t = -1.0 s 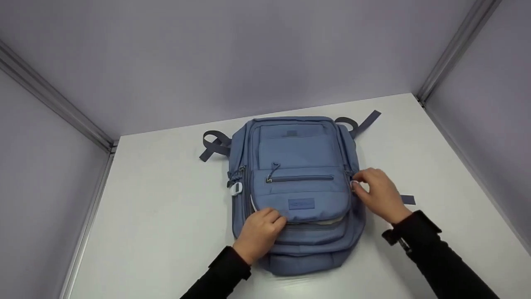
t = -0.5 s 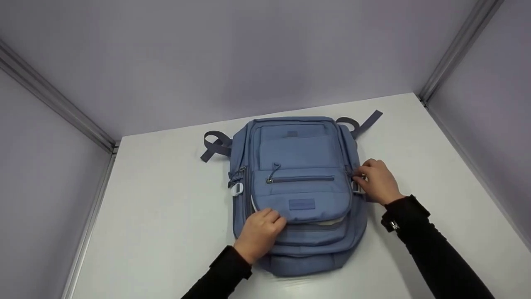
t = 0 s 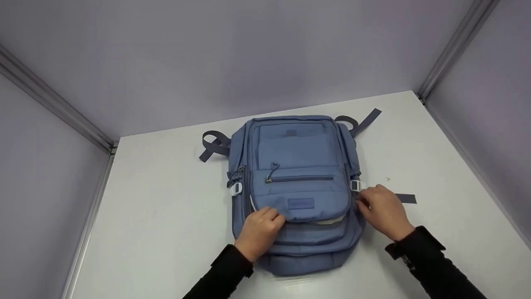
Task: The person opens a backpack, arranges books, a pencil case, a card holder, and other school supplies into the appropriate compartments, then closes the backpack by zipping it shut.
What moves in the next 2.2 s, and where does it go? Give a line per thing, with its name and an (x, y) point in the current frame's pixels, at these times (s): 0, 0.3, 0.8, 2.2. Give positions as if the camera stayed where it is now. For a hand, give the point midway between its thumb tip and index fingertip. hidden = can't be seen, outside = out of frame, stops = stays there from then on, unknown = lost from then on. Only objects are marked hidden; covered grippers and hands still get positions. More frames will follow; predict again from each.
right hand: (359, 201) (351, 226) (304, 235) unknown

